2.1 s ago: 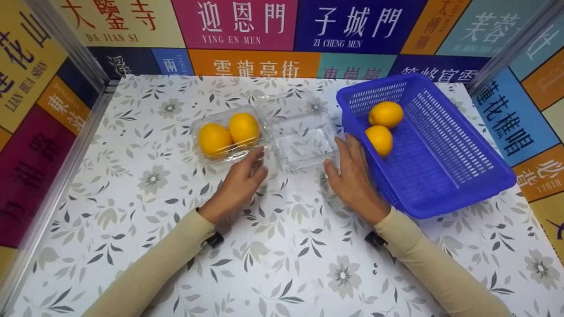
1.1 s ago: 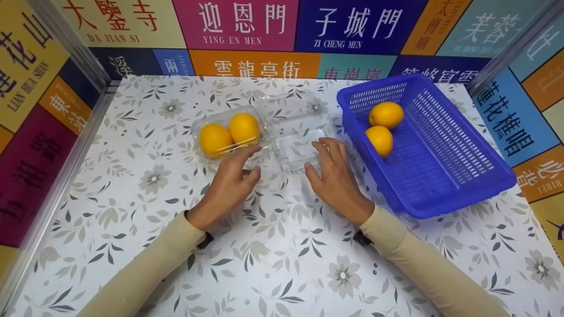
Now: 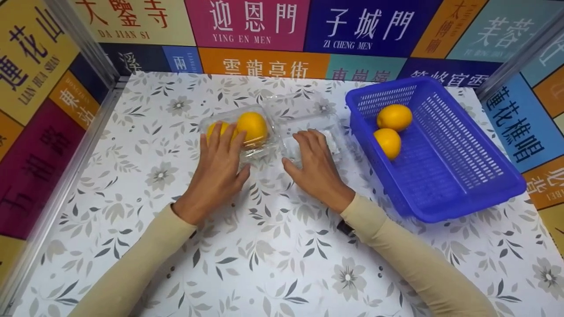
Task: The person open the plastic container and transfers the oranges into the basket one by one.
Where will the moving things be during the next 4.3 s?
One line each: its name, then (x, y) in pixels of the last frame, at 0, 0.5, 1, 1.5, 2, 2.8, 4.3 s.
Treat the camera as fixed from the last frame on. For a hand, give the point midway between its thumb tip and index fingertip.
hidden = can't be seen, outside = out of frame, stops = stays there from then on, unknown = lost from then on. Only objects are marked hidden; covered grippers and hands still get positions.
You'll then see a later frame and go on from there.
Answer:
clear plastic fruit container: (238, 136) (238, 136) (239, 135) (240, 136) (234, 144) (235, 161) (270, 180)
orange: (220, 136) (222, 136) (224, 135) (224, 136) (220, 144) (222, 162) (256, 177)
orange: (252, 128) (252, 128) (252, 128) (252, 128) (249, 137) (252, 156) (287, 177)
left hand: (251, 144) (245, 141) (245, 142) (243, 144) (239, 154) (238, 173) (271, 192)
right hand: (294, 144) (284, 141) (280, 138) (276, 135) (274, 146) (278, 165) (312, 192)

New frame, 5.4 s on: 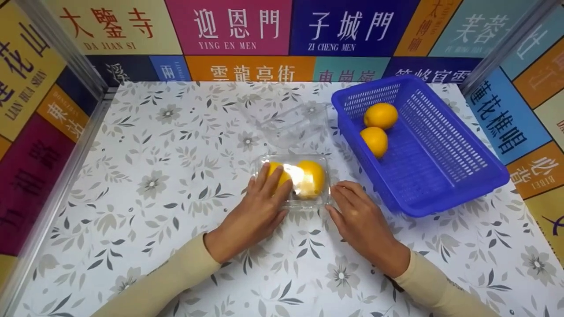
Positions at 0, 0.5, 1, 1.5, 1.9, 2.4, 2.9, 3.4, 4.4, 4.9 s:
left hand: (293, 193) (298, 191) (297, 189) (297, 187) (301, 182) (301, 175) (300, 173) (300, 176) (279, 115) (267, 117)

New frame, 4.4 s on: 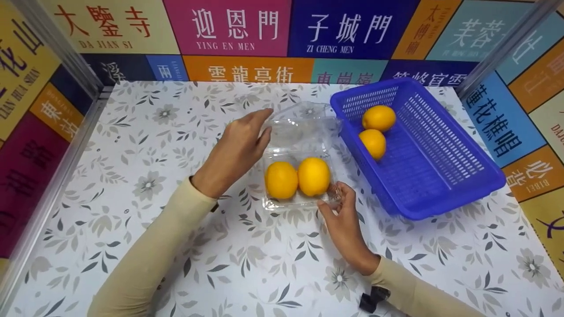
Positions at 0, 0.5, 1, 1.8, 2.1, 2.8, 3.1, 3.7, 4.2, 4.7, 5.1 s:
left hand: (278, 116) (266, 118) (265, 139) (267, 155) (270, 154) (273, 151) (272, 161) (274, 173) stops
right hand: (333, 187) (338, 188) (343, 185) (343, 185) (342, 185) (342, 185) (343, 184) (335, 183) (322, 183) (309, 179) (299, 175)

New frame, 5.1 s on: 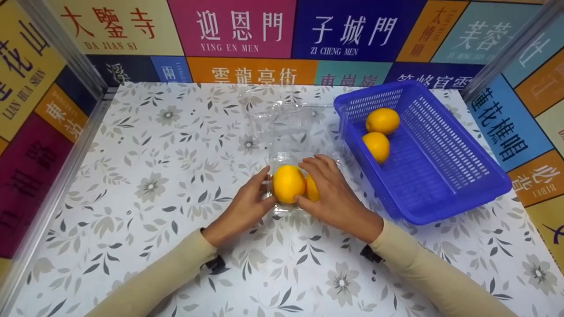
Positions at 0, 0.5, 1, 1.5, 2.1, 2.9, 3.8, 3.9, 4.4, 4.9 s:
orange: (289, 184) (290, 184) (290, 183) (290, 183) (291, 178) (297, 174) (307, 179) (308, 178) (318, 177) (328, 167)
right hand: (302, 178) (294, 180) (293, 180) (291, 180) (294, 175) (301, 172) (312, 176) (314, 177) (324, 175) (333, 164)

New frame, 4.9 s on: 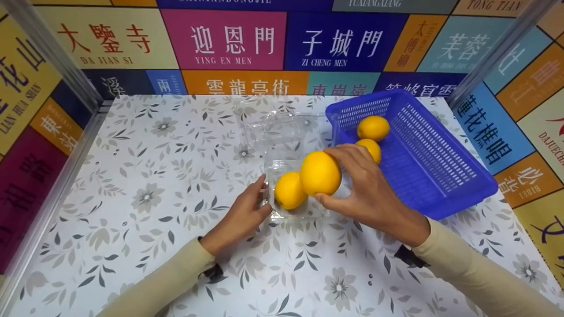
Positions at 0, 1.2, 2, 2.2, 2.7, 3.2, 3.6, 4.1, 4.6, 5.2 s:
orange: (321, 173) (335, 152) (357, 135) (361, 133) (374, 123) (386, 120) (392, 120) (394, 121) (398, 128) (397, 143)
right hand: (325, 171) (341, 146) (362, 127) (365, 125) (380, 116) (392, 111) (397, 111) (400, 110) (401, 119) (400, 135)

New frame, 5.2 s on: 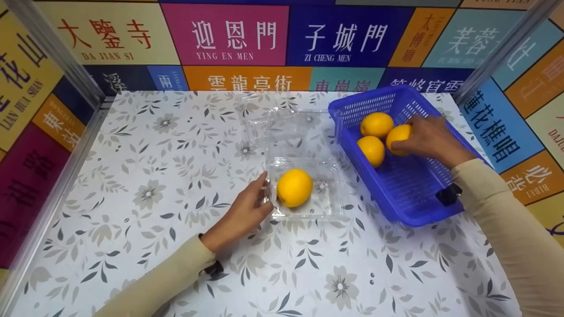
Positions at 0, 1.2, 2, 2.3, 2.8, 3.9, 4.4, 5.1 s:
right hand: (405, 132) (405, 125) (387, 110) (374, 114) (355, 126) (325, 142) (316, 150) (307, 161)

